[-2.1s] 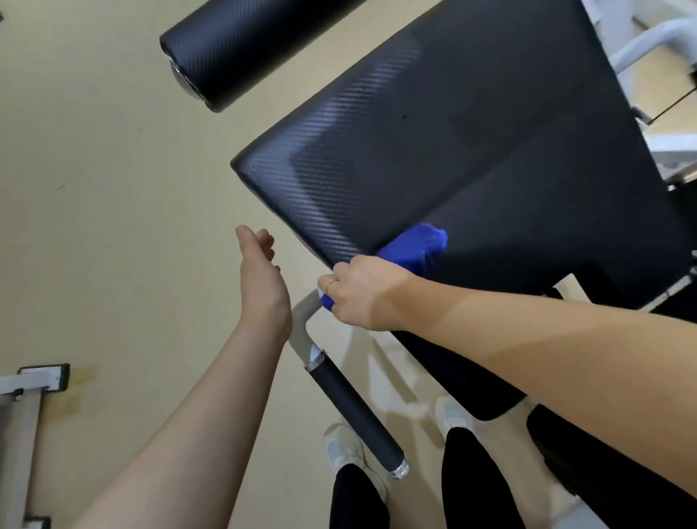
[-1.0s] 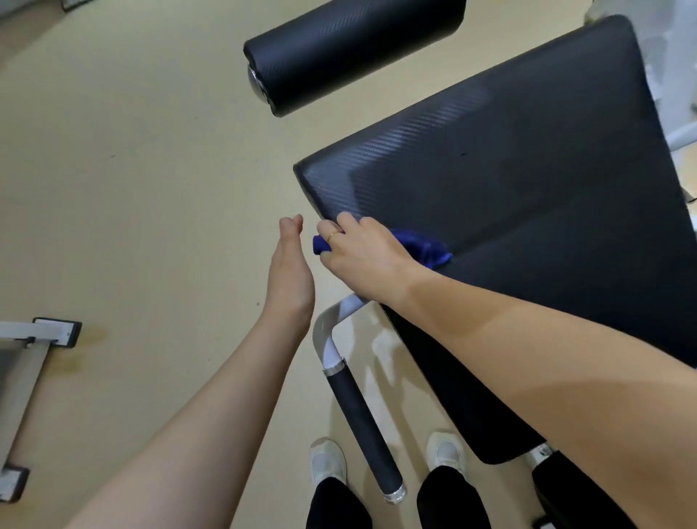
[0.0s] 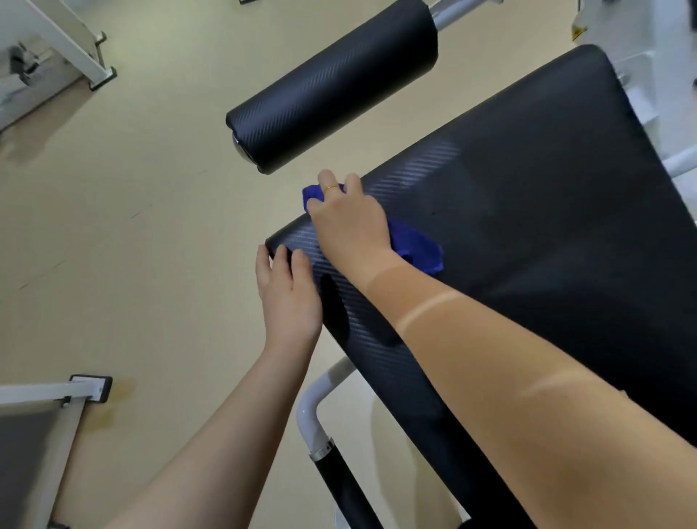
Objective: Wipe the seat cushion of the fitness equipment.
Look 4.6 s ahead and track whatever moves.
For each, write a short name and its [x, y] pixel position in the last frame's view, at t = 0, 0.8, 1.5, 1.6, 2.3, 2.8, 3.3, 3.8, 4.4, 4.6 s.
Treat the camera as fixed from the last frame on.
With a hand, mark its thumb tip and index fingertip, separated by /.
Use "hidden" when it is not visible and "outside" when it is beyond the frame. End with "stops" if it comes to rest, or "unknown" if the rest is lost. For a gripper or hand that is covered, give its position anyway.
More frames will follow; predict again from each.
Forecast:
blue towel: [399, 237] [481, 143] [542, 112] [584, 87] [591, 77] [603, 156] [635, 209] [694, 302] outside [689, 309]
left hand: [294, 253]/[311, 256] [371, 210]/[353, 211] [465, 145]/[457, 127] [474, 142]/[474, 133] [541, 129]/[516, 108] [538, 141]/[506, 117] [557, 174]/[513, 102] [602, 186]/[597, 112] [610, 266]/[602, 240] [572, 250]/[568, 221]
right hand: [328, 208]/[322, 202] [463, 140]/[459, 129] [531, 96]/[516, 84] [576, 76]/[561, 64] [614, 56]/[593, 32] [628, 89]/[600, 76] [673, 145]/[639, 126] outside/[675, 229] outside outside

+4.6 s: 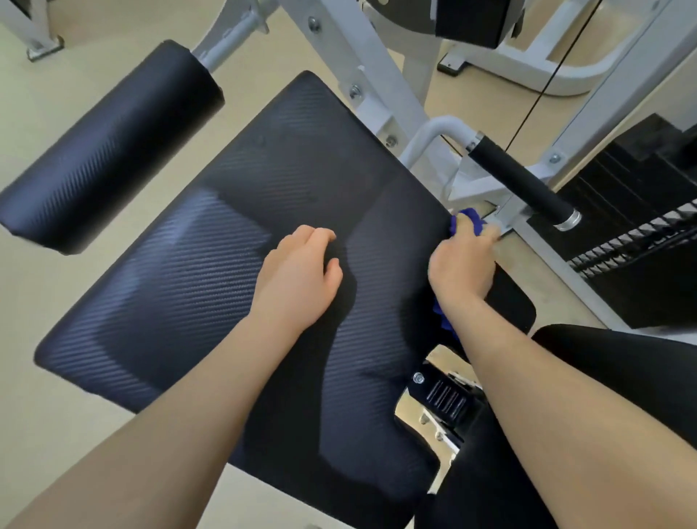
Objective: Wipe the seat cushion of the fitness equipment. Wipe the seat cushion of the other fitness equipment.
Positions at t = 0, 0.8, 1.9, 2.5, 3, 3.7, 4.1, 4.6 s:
blue towel: [453, 267] [316, 173] [248, 320] [319, 406] outside outside outside outside
left hand: [335, 257]/[330, 230] [203, 230]/[205, 216] [80, 346]/[89, 342] [163, 432]/[158, 408] outside/[189, 523] outside outside outside
right hand: [458, 240]/[463, 215] [298, 160]/[280, 134] [169, 341]/[145, 318] [283, 422]/[251, 410] outside outside outside outside

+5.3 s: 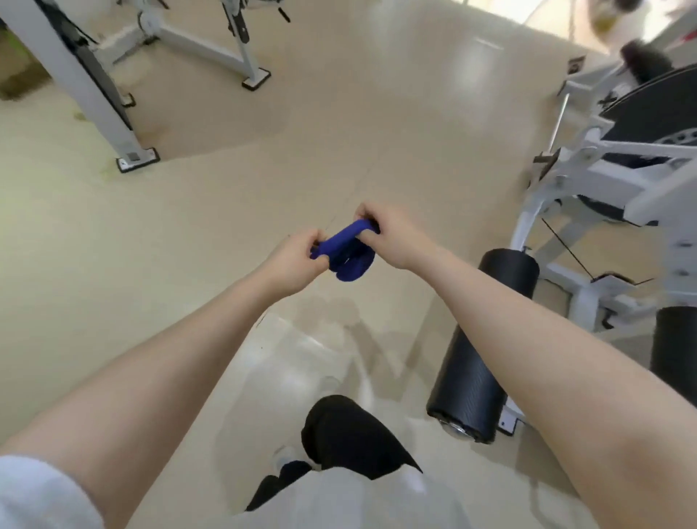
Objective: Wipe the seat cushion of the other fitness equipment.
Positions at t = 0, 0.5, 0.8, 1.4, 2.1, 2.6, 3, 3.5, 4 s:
blue towel: [347, 251] [433, 90] [494, 33] outside outside outside [685, 64] [682, 75] [672, 66]
left hand: [321, 260]/[329, 257] [410, 72]/[416, 74] [470, 23]/[472, 25] outside outside outside [665, 51]/[665, 54] [659, 58]/[661, 66] [663, 57]/[662, 65]
right hand: [367, 229]/[359, 228] [448, 71]/[448, 75] [518, 13]/[509, 15] outside outside outside [690, 62]/outside [678, 71]/[683, 71] [666, 62]/[669, 62]

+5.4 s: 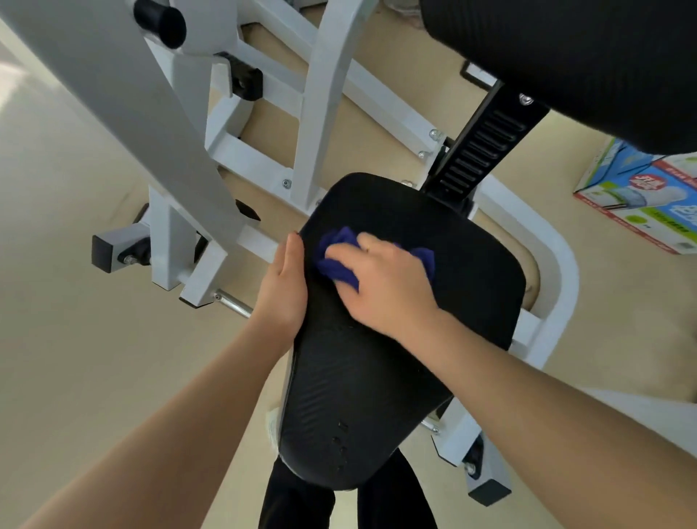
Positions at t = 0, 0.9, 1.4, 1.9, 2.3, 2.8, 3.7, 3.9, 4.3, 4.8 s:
blue towel: [365, 259] [450, 311] [454, 331] [431, 337] [378, 378] [357, 335] [290, 361] [321, 303] [321, 349] [342, 397]
left hand: [294, 230]/[324, 238] [297, 275]/[300, 246] [298, 274]/[304, 246] [299, 275]/[308, 257] [294, 305]/[310, 301] [292, 308]/[310, 302] [195, 342]/[256, 324] [202, 346]/[259, 322] [211, 358]/[273, 330] [228, 397]/[266, 363]
right hand: [335, 273]/[325, 250] [435, 328]/[423, 309] [441, 351]/[429, 329] [409, 348]/[401, 319] [354, 401]/[346, 363] [333, 348]/[323, 318] [268, 384]/[248, 371] [297, 303]/[284, 283] [308, 364]/[289, 334] [330, 421]/[322, 386]

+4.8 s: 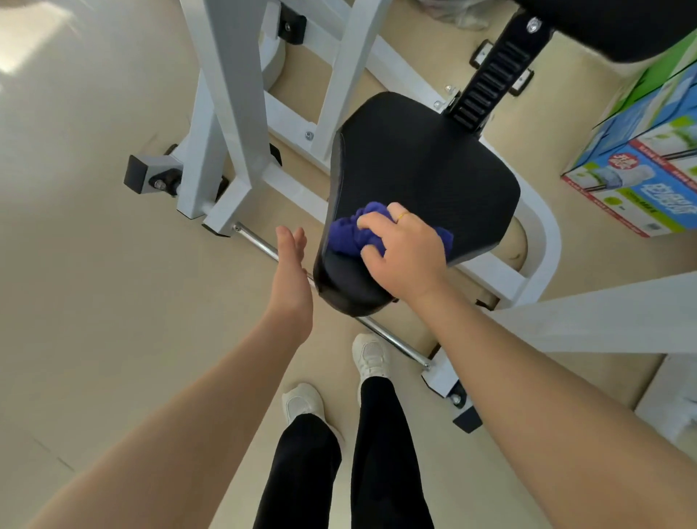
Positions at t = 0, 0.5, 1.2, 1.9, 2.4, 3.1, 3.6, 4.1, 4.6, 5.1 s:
blue towel: [376, 232] [411, 332] [437, 277] [464, 272] [513, 187] [443, 108] [378, 98] [341, 141] [341, 208] [372, 280]
left hand: [283, 228]/[305, 227] [333, 224]/[323, 208] [344, 169]/[366, 183] [368, 123]/[348, 118] [356, 115]/[344, 120] [343, 119]/[345, 123] [306, 134]/[321, 136] [250, 187]/[283, 193] [247, 214]/[281, 226] [290, 253]/[313, 254]
right hand: [367, 243]/[358, 231] [418, 317]/[407, 303] [459, 257]/[458, 259] [487, 247]/[480, 229] [510, 163]/[495, 164] [407, 79]/[404, 75] [325, 109]/[321, 113] [298, 169]/[303, 172] [288, 250]/[299, 259] [428, 339]/[397, 339]

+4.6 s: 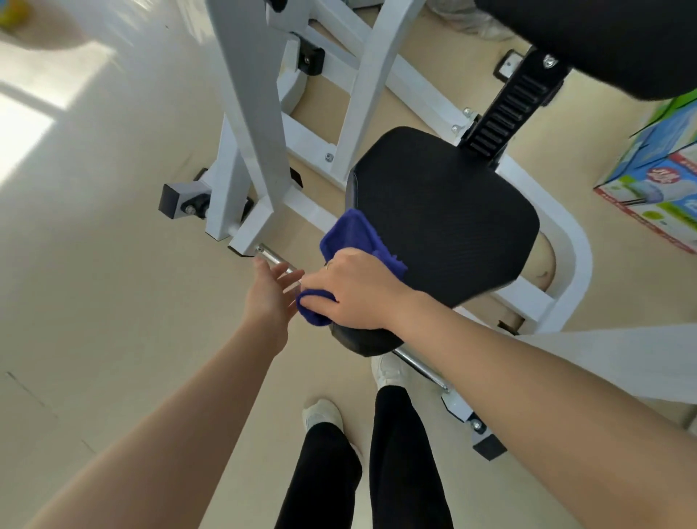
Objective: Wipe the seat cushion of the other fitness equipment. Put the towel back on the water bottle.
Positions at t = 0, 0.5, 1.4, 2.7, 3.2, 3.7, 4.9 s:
blue towel: [351, 253] [384, 316] hidden hidden hidden hidden hidden
left hand: [264, 256]/[295, 264] [302, 294]/[326, 291] unknown
right hand: [299, 296]/[311, 302] [440, 377]/[408, 375] unknown

